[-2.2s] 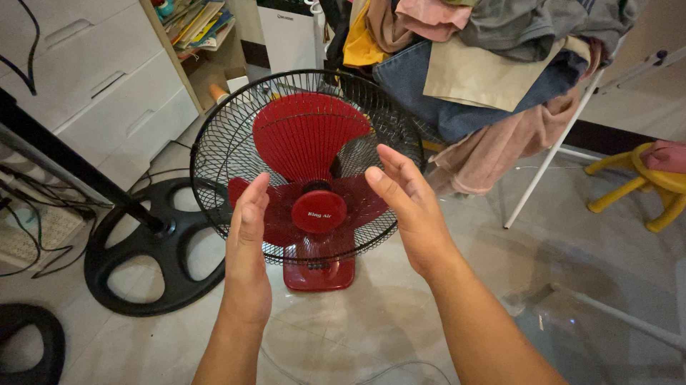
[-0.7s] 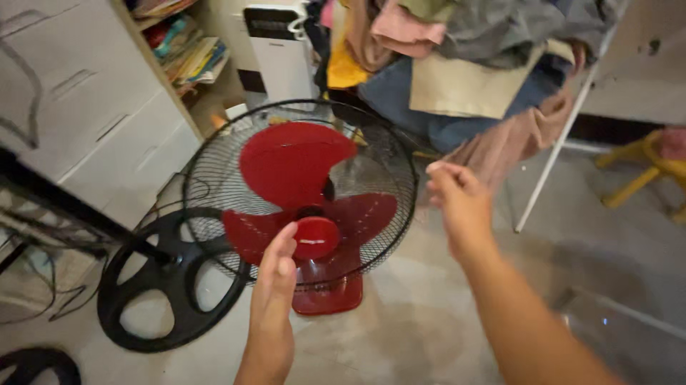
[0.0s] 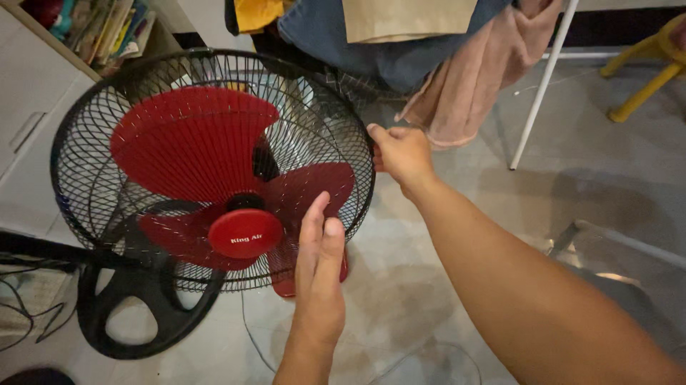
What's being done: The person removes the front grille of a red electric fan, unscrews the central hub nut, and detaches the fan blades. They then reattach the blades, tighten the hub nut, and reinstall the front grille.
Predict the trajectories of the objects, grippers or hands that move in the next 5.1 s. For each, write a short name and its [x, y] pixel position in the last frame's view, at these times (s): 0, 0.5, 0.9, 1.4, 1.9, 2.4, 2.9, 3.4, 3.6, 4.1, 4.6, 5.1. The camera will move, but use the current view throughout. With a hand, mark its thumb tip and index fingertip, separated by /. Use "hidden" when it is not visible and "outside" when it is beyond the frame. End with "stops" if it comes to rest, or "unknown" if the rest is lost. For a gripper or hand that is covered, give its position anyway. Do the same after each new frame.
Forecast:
left hand: [329, 222]/[329, 195] [310, 222]/[303, 196] [242, 251]/[253, 225] [224, 268]/[238, 239] [267, 280]/[273, 260] [251, 277]/[268, 257] [194, 279]/[215, 275] [161, 291]/[185, 283] [157, 279]/[183, 270] [145, 278]/[181, 273] [155, 280]/[170, 279] [1, 213]/[28, 206]
right hand: [371, 124]/[370, 144] [382, 147]/[371, 156] [383, 204]/[362, 211] [331, 250]/[321, 243] [328, 251]/[316, 248] [323, 255]/[318, 250] [288, 280]/[288, 277] [29, 309]/outside [67, 292]/outside [105, 266]/[7, 241] [94, 261]/outside [91, 267]/outside

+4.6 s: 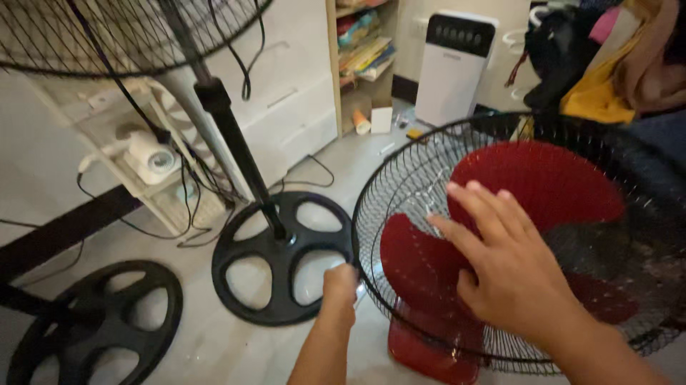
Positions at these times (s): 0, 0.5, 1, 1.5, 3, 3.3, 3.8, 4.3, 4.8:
black wire front grille with red badge: [514, 273] [514, 273] [514, 273] [514, 273] [497, 271] [506, 273] [507, 275] [502, 271] [501, 277]
red fan body with rear grille: [450, 321] [450, 321] [450, 321] [450, 321] [445, 299] [447, 302] [448, 299] [445, 302] [444, 306]
left hand: [353, 271]/[358, 277] [381, 183]/[378, 182] [410, 172]/[397, 173] [397, 171]/[388, 159] [423, 191]/[367, 189] [426, 191]/[373, 199] [426, 157]/[383, 154] [428, 163]/[381, 161] [429, 162]/[381, 162]
right hand: [467, 272]/[433, 216] [458, 274]/[448, 206] [496, 230]/[568, 122] [497, 223]/[573, 115] outside/[672, 253] outside/[660, 245] outside/[678, 183] [643, 140]/[623, 143] [669, 294]/[649, 291]

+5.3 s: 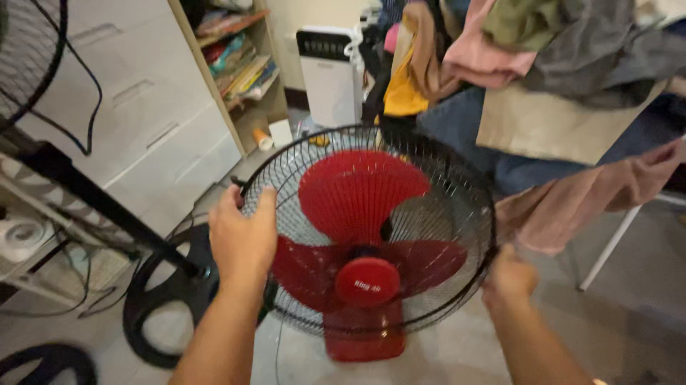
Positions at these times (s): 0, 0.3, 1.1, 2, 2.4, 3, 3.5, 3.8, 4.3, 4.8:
black wire front grille with red badge: [367, 262] [371, 273] [376, 263] [386, 249] [398, 250] [399, 249] [399, 255] [412, 260] [407, 260] [423, 241]
red fan body with rear grille: [364, 294] [372, 304] [374, 293] [382, 291] [387, 283] [390, 283] [391, 290] [399, 292] [389, 292] [381, 264]
left hand: [268, 192]/[234, 190] [270, 209]/[234, 213] [289, 236]/[243, 226] [291, 225]/[260, 208] [291, 220]/[257, 215] [245, 203]/[257, 203] [289, 305]/[309, 310] [301, 302]/[310, 297] [277, 249]/[261, 237] [288, 238]/[260, 221]
right hand: [508, 243]/[498, 249] [521, 255]/[488, 258] [456, 307]/[446, 306] [441, 325]/[436, 319] [474, 293]/[463, 293] [469, 291]/[455, 287] [460, 287]/[444, 279] [470, 287]/[456, 281] [473, 298]/[461, 291] [485, 281]/[466, 275]

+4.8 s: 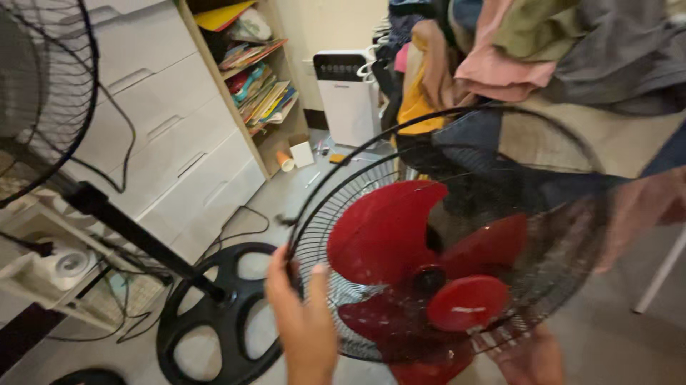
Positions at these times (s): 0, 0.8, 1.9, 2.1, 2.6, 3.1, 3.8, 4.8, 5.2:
black wire front grille with red badge: [459, 273] outside outside stops
red three-blade fan propeller: [429, 274] [429, 274] [429, 274] [429, 274] [429, 274] [429, 274] [429, 274] [405, 269] [412, 271]
black hub nut: [431, 279] [431, 279] [431, 279] [431, 279] [431, 279] [431, 279] [431, 279] [407, 276] [415, 279]
red fan body with rear grille: [431, 315] [431, 315] [431, 315] [431, 315] [431, 315] [407, 302] [411, 284] [416, 293] [416, 293]
left hand: [314, 274]/[285, 255] outside outside outside outside [323, 328]/[300, 293] [278, 265]/[281, 239] [371, 262]/[363, 262] [379, 265]/[372, 267]
right hand: [531, 313]/[508, 305] [433, 349]/[411, 350] outside/[384, 363] outside/[396, 369] outside/[397, 362] [469, 305]/[474, 291] [414, 296]/[430, 258] [408, 273]/[403, 286] [403, 283]/[425, 296]

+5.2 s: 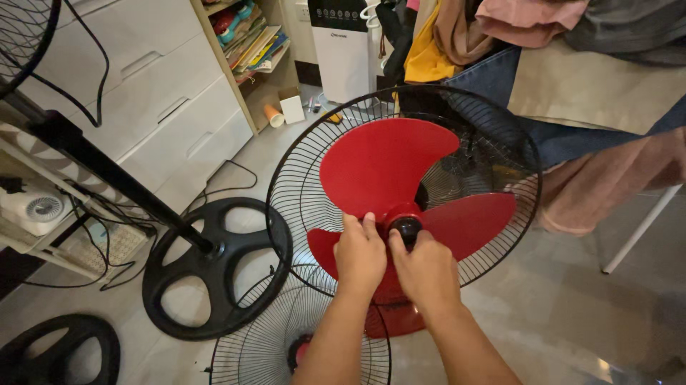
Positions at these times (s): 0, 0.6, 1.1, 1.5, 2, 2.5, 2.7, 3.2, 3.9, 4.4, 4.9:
left hand: [369, 215]/[361, 219] [366, 216]/[361, 225] [384, 266]/[369, 223] [390, 266]/[375, 225] [392, 274]/[376, 228] [396, 272]/[375, 230] [394, 268]/[373, 219] [394, 269]/[373, 226] [398, 270]/[373, 227] [401, 266]/[372, 212] [401, 276]/[375, 225]
right hand: [392, 234]/[414, 248] [420, 228]/[410, 255] [391, 231]/[412, 234] [397, 230]/[410, 246] [395, 238]/[418, 237] [396, 236]/[419, 235] [409, 229]/[416, 245] [402, 233]/[422, 241] [399, 232]/[415, 240] [410, 228]/[419, 240] [396, 235]/[420, 234]

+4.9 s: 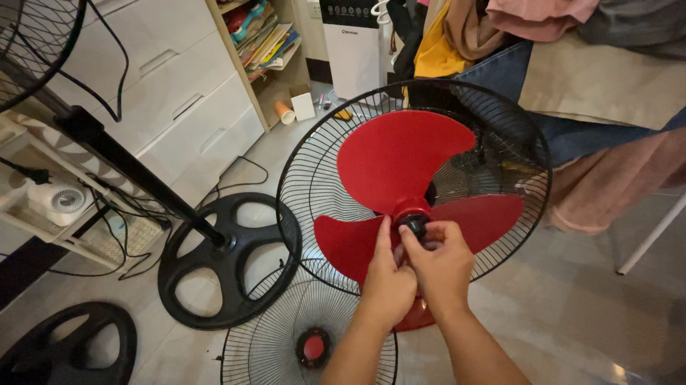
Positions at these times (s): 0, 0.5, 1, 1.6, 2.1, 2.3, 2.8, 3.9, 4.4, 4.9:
red three-blade fan propeller: [411, 216] [410, 217] [411, 218] [409, 220] [409, 220] [409, 220] [409, 220] [410, 219] [412, 225] [404, 267]
black hub nut: [413, 227] [411, 226] [412, 229] [416, 237] [387, 257] [367, 263] [327, 281] [392, 233] [390, 240] [378, 282]
left hand: [410, 270]/[384, 220] [406, 274]/[385, 225] [409, 276]/[385, 226] [408, 263]/[387, 220] [394, 269]/[372, 240] [371, 284]/[351, 250] [339, 295]/[317, 267] [395, 243]/[383, 207] [393, 250]/[382, 214] [381, 293]/[372, 249]
right hand: [405, 230]/[429, 229] [424, 222]/[421, 242] [402, 239]/[429, 213] [432, 235]/[423, 240] [407, 262]/[390, 252] [385, 265]/[376, 259] [347, 268]/[332, 271] [413, 236]/[429, 206] [413, 238]/[430, 209] [412, 272]/[432, 248]

